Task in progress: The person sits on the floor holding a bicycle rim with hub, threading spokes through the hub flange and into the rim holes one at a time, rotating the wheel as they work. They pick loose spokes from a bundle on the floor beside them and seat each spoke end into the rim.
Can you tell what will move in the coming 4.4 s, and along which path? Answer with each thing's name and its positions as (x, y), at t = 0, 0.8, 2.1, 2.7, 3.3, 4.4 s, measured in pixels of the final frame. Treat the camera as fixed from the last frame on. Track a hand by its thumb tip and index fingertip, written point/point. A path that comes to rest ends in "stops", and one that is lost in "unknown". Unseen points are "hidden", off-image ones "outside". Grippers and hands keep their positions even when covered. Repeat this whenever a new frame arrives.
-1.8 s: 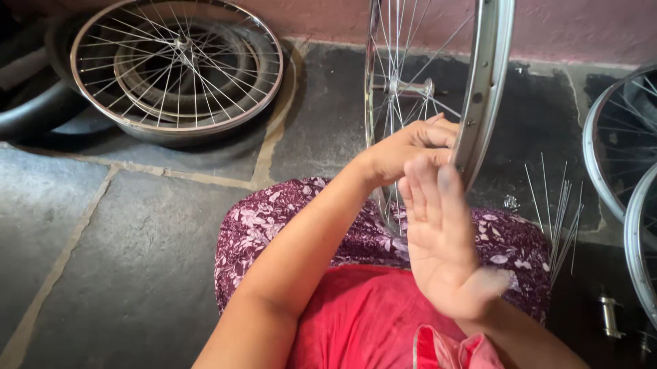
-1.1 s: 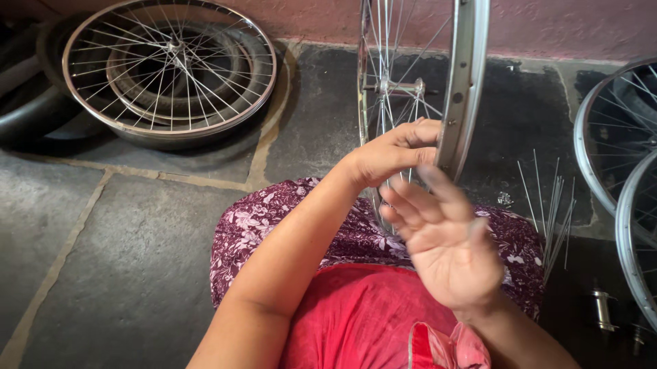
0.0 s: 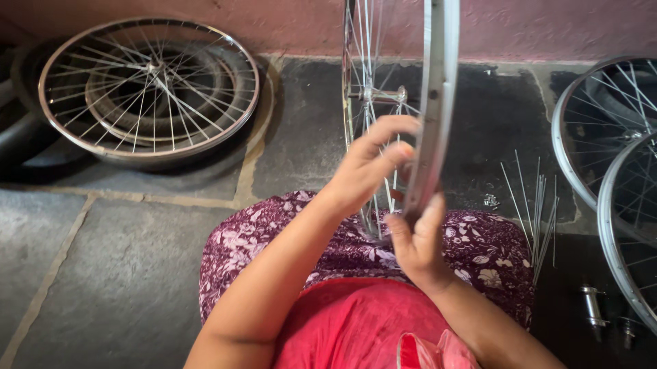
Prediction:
silver bicycle wheel with hub, partly laced: (395, 96) (361, 81) (373, 97) (351, 77) (338, 77) (323, 75)
thin metal spoke: hidden hidden hidden hidden (526, 183) (428, 114)
left hand: (409, 152)/(418, 136) (320, 190)/(305, 139) (284, 198)/(283, 148) (249, 140)/(246, 88) (236, 145)/(229, 89) (223, 127)/(209, 77)
right hand: (387, 215)/(419, 169) (484, 214)/(498, 203) (531, 232)/(533, 235) (521, 223)/(526, 227) (534, 210)/(539, 210) (493, 119)/(480, 123)

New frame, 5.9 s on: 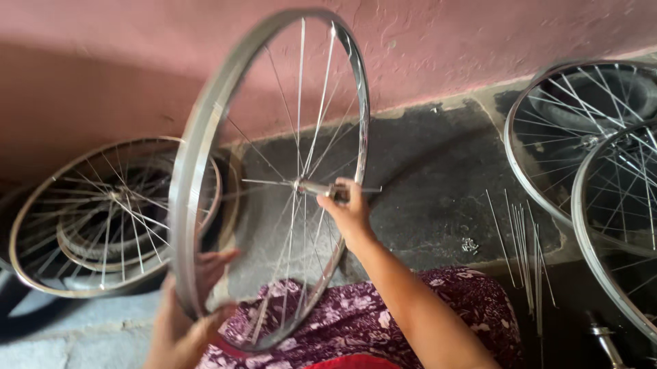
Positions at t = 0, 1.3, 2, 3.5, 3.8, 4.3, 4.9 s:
silver bicycle wheel with hub, partly laced: (293, 184) (280, 190) (274, 190) (245, 185) (246, 180) (257, 174) (298, 175)
thin metal spoke: (303, 184) (236, 191) (228, 175) hidden hidden hidden hidden
left hand: (213, 304)/(202, 252) (196, 190)/(187, 196) (203, 157)/(214, 151) (190, 333)/(187, 288) (187, 311)/(196, 259) (235, 261)/(243, 221) (318, 249)/(328, 212)
right hand: (322, 199)/(339, 181) (311, 206)/(323, 188) (303, 206)/(317, 188) (478, 251)/(477, 235) (477, 242)/(474, 241) (474, 223)/(466, 225) (349, 330)/(343, 331)

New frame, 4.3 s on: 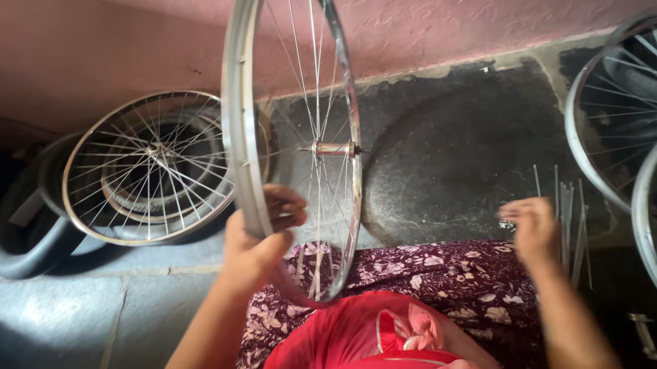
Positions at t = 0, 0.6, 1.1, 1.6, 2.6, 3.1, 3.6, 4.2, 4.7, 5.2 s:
silver bicycle wheel with hub, partly laced: (308, 149) (353, 154) (374, 152) (340, 160) (333, 165) (333, 165) (333, 162) (331, 163) (328, 164) (334, 162)
left hand: (286, 235)/(293, 196) (375, 234)/(386, 195) (415, 220)/(421, 214) (388, 220)/(396, 220) (391, 223)/(400, 217) (393, 218)/(402, 214) (395, 218)/(403, 217) (396, 220)/(402, 220) (387, 227)/(399, 215) (392, 224)/(403, 213)
right hand: (522, 203)/(512, 204) (397, 308)/(390, 307) (420, 310)/(409, 306) (430, 297)/(420, 290) (400, 238)/(395, 233) (399, 236)/(397, 230) (407, 234)/(408, 229) (402, 235)/(399, 231) (399, 254)/(388, 238) (411, 258)/(397, 236)

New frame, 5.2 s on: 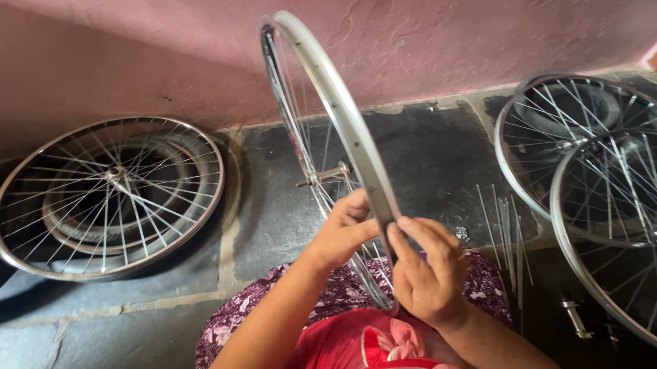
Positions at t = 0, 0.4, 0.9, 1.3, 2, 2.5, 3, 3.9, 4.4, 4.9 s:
silver bicycle wheel with hub, partly laced: (331, 169) (331, 169) (330, 170) (331, 169) (332, 168) (302, 164) (308, 161) (294, 173) (287, 155) (279, 149)
thin metal spoke: hidden hidden hidden hidden hidden hidden hidden (527, 247) (428, 183) (371, 178)
left hand: (381, 223)/(390, 214) (382, 221)/(391, 217) (375, 224)/(383, 216) (372, 223)/(381, 216) (379, 211)/(390, 213) (297, 227)/(283, 193) (291, 285)/(264, 258) (245, 290)/(219, 236) (191, 213)/(170, 164) (172, 195)/(159, 145)
right hand: (403, 247)/(393, 225) (406, 251)/(394, 227) (377, 282)/(409, 259) (381, 280)/(411, 262) (379, 280)/(412, 255) (334, 298)/(330, 252) (489, 243)/(495, 228) (557, 262)/(557, 263) (507, 205)/(506, 209) (449, 197)/(446, 197)

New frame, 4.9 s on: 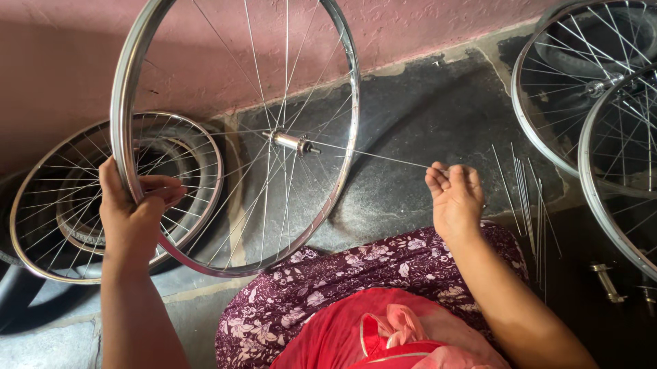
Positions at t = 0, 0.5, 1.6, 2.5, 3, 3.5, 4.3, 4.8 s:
silver bicycle wheel with hub, partly laced: (262, 137) (263, 137) (275, 142) (282, 151) (278, 152) (275, 152) (284, 152) (272, 156)
thin metal spoke: (370, 155) (365, 153) (248, 144) (250, 155) (247, 156) (246, 160) (243, 141) (227, 155)
left hand: (155, 201)/(130, 152) (158, 207)/(134, 157) (202, 220)/(175, 181) (221, 143)/(223, 144) (200, 151)/(201, 150) (202, 162)/(205, 163) (227, 123)/(224, 119) (204, 150)/(214, 143)
right hand: (457, 167)/(453, 167) (449, 162)/(445, 163) (301, 141)/(325, 116) (303, 156)/(332, 112) (301, 156)/(315, 125) (300, 154)/(319, 139) (302, 156)/(312, 146) (294, 166)/(291, 152)

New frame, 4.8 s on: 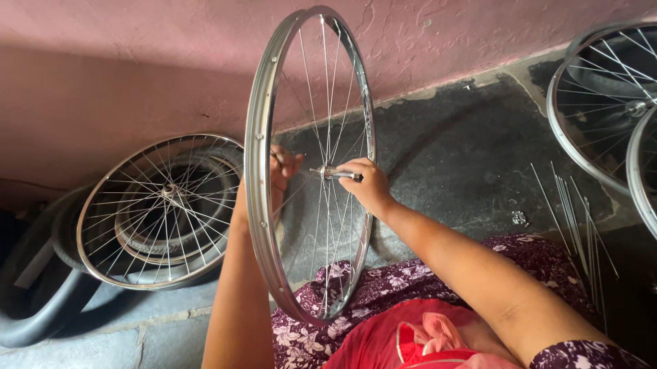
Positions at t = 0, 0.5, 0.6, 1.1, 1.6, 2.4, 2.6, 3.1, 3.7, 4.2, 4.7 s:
silver bicycle wheel with hub, partly laced: (320, 170) (324, 173) (324, 171) (319, 162) (312, 144) (359, 154) (376, 159) (380, 164) (386, 165) (371, 172) (370, 171)
left hand: (275, 159)/(282, 154) (268, 247)/(284, 236) (274, 267)/(293, 252) (278, 252)/(273, 243) (254, 189)/(251, 178) (384, 220)/(378, 210) (437, 213)/(427, 213) (442, 237)/(443, 225) (448, 238)/(450, 237) (435, 234)/(440, 232) (440, 234)/(443, 231)
right hand: (340, 179)/(338, 166) (340, 182)/(340, 170) (340, 181)/(340, 167) (492, 190)/(497, 175) (504, 211)/(514, 203) (453, 230)/(448, 229) (433, 306)/(434, 298) (448, 320)/(444, 314) (500, 285)/(496, 279) (466, 248)/(468, 238) (456, 245)/(453, 234)

